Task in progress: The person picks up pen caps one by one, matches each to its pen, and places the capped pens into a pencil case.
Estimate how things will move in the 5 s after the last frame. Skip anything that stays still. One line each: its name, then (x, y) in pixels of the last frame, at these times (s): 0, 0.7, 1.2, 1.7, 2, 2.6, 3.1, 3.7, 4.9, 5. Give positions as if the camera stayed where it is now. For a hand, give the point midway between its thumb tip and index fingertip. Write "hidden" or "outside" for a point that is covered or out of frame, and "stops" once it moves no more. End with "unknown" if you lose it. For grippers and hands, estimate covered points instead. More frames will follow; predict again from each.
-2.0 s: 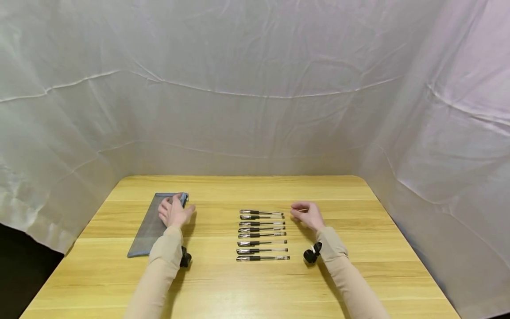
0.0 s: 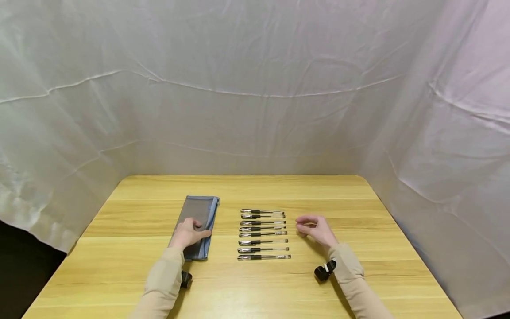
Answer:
gray mesh pencil case with blue zipper: (195, 226) (203, 228) stops
clear pen with black grip: (264, 257) (264, 257) (264, 257) (264, 257) (263, 257) (264, 258) (264, 257) (264, 254) (265, 233) (265, 232)
right hand: (298, 225) (294, 231) (290, 247) (288, 256) (287, 257) (287, 258) (287, 258) (288, 257) (286, 243) (285, 242)

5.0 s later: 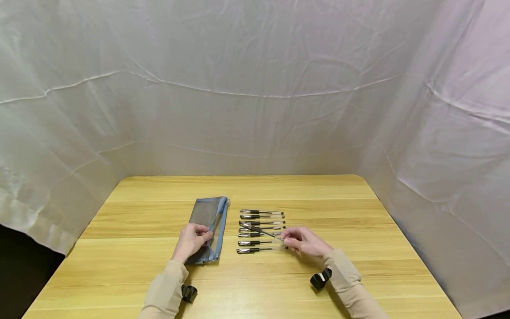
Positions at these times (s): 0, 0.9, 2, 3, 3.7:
clear pen with black grip: (265, 232) (278, 219) (273, 218) (251, 218) (234, 222)
right hand: (284, 242) (280, 233) (272, 224) (251, 222) (233, 227)

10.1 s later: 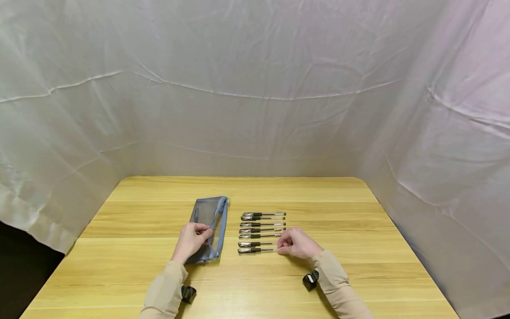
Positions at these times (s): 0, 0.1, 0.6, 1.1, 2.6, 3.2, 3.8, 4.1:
clear pen with black grip: (264, 250) (264, 249) (264, 241) (268, 232) (270, 219) (248, 220) (229, 224) (223, 225)
right hand: (280, 251) (280, 252) (280, 250) (279, 246) (266, 227) (244, 226) (229, 227) (223, 229)

